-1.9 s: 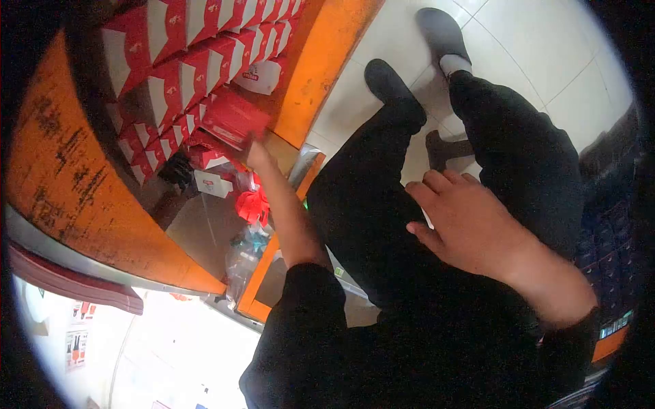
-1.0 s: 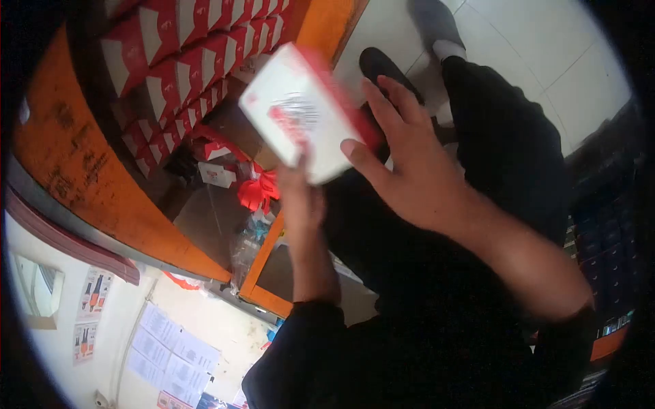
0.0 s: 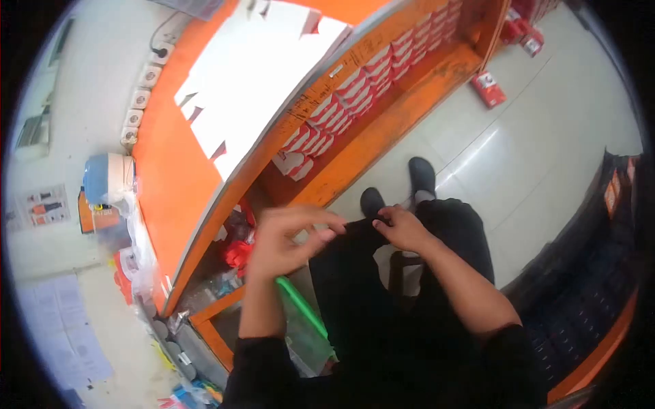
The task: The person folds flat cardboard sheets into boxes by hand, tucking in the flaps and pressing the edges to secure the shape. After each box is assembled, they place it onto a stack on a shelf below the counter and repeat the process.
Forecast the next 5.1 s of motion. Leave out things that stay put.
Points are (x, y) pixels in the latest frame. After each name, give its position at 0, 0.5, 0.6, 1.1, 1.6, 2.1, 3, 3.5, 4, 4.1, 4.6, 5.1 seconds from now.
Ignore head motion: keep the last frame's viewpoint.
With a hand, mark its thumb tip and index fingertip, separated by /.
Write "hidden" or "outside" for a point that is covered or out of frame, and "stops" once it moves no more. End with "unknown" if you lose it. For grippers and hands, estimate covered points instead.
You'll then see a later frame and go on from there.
red and white foldable cardboard box: (254, 74) (230, 61) (226, 58) (234, 53) (415, 369) (336, 383) (318, 372) (364, 390) (416, 401) (424, 404) outside outside
left hand: (329, 242)/(337, 213) (258, 90)/(248, 94) (243, 89)/(238, 88) (239, 84)/(235, 78) (425, 406)/(434, 399) (371, 395)/(386, 389) (305, 387)/(293, 366) (367, 387)/(375, 384) (389, 388)/(384, 362) (379, 390)/(381, 365) (385, 390)/(400, 372) (373, 389)/(390, 375)
right hand: (374, 223)/(381, 213) (428, 310)/(418, 304) (443, 323)/(431, 317) (467, 339)/(453, 331) (449, 391)/(468, 352) outside/(386, 401) (374, 408)/(392, 385) (396, 402)/(426, 370) (453, 388)/(469, 378) (450, 396)/(469, 387) outside/(492, 401) outside

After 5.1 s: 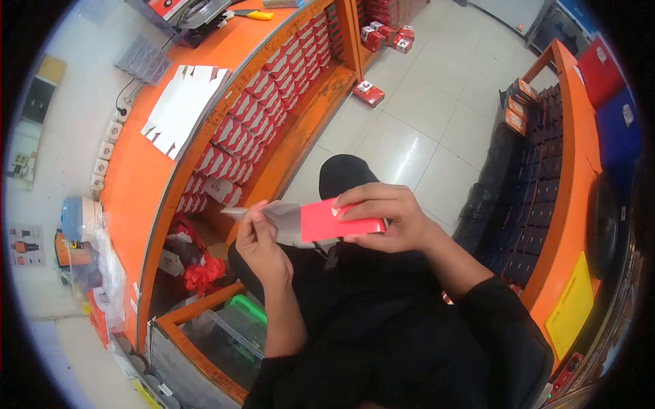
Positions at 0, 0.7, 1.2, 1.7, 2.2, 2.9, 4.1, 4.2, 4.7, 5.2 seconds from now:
red and white foldable cardboard box: (315, 222) (329, 210) (344, 203) (337, 199) (315, 194) (313, 174) (289, 203) (280, 193) (292, 208) (300, 199)
left hand: (255, 212)/(265, 203) (320, 198)/(325, 185) (384, 264)/(379, 207) (357, 232)/(361, 227) (333, 221)/(336, 217) (290, 211)/(270, 192) (304, 237)/(295, 215) (284, 222)/(274, 211) (285, 240)/(282, 224) (300, 236)/(293, 223)
right hand: (353, 236)/(346, 216) (342, 199)/(349, 170) (372, 157)/(372, 162) (385, 219)/(375, 203) (357, 200)/(357, 191) (351, 170)/(339, 159) (306, 226)/(286, 220) (306, 228)/(286, 220) (307, 243)/(293, 241) (313, 239)/(300, 233)

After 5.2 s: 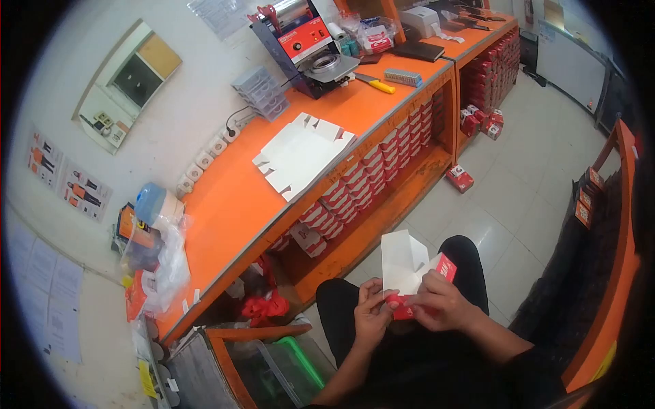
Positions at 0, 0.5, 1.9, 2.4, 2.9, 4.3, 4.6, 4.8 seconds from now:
red and white foldable cardboard box: (411, 273) (405, 279) (387, 311) (385, 292) (378, 291) (407, 333) (401, 313) (371, 292)
left hand: (400, 303)/(396, 291) (397, 303)/(393, 291) (388, 321)/(381, 298) (381, 312)/(362, 296) (338, 301)/(350, 290) (388, 339)/(385, 318) (380, 327)/(368, 308) (353, 305)/(360, 302)
right hand: (415, 308)/(409, 301) (415, 310)/(411, 304) (394, 294)/(389, 291) (398, 298)/(395, 275) (405, 299)/(403, 271) (425, 326)/(420, 308) (418, 322)/(418, 295) (387, 313)/(385, 286)

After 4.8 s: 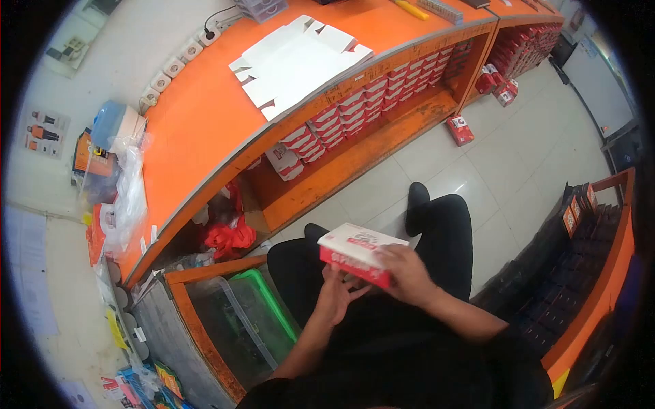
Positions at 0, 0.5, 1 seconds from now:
red and white foldable cardboard box: (361, 253) (272, 181) hidden
left hand: (337, 264)/(344, 257) (262, 185)/(263, 184) (282, 172)/(278, 175)
right hand: (377, 281)/(382, 253) (437, 230)/(443, 198) (426, 204)/(440, 179)

